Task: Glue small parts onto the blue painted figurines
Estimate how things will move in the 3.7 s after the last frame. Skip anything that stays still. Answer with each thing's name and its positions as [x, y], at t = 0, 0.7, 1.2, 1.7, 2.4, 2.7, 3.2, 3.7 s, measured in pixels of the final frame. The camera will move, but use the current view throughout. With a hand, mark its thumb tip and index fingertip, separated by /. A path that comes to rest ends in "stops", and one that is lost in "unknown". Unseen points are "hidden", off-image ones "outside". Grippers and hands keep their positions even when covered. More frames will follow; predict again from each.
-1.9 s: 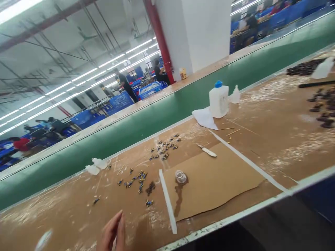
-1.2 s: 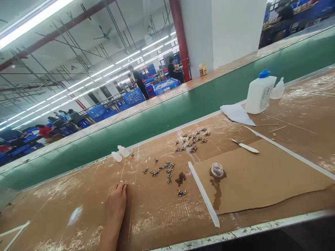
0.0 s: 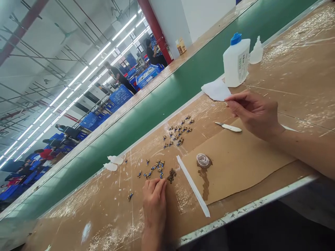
left hand: [164, 184]/[165, 180] [165, 182]/[169, 176] [176, 198]/[179, 203] [175, 195]/[175, 204] [173, 199]/[174, 198] [176, 200]/[176, 196] [176, 201]/[173, 195] [167, 233]/[157, 221]

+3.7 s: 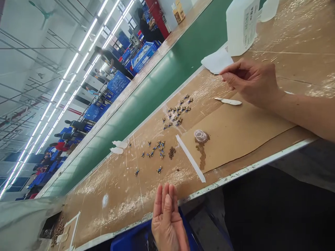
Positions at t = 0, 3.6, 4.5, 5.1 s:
tiny brown figurine part: hidden hidden [153, 166] [190, 134]
left hand: [167, 196]/[159, 189] [205, 201]/[207, 197] [156, 169]/[152, 163] [190, 136]/[185, 135]
right hand: [229, 77]/[222, 74] [316, 219]/[309, 218] [198, 85]/[201, 92] [196, 87]/[200, 90]

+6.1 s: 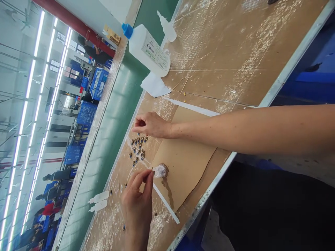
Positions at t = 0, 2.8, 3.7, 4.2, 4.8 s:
left hand: [152, 174]/[152, 173] outside [152, 224]/[151, 220] stops
right hand: [133, 130]/[139, 130] [167, 238]/[163, 230] outside stops

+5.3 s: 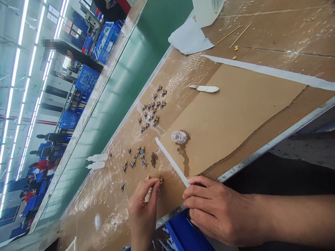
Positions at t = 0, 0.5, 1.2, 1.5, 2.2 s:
small blue and gold figurine: [161, 181] [161, 181] [162, 180] [166, 187] [181, 214]
left hand: [158, 185]/[159, 182] [159, 186]/[160, 183] [160, 184]/[162, 183] [160, 182]/[163, 182] [180, 233]/[170, 225]
right hand: [195, 215]/[196, 216] [196, 215]/[197, 217] [196, 216]/[194, 216] [196, 216]/[195, 218] [194, 231]/[185, 232]

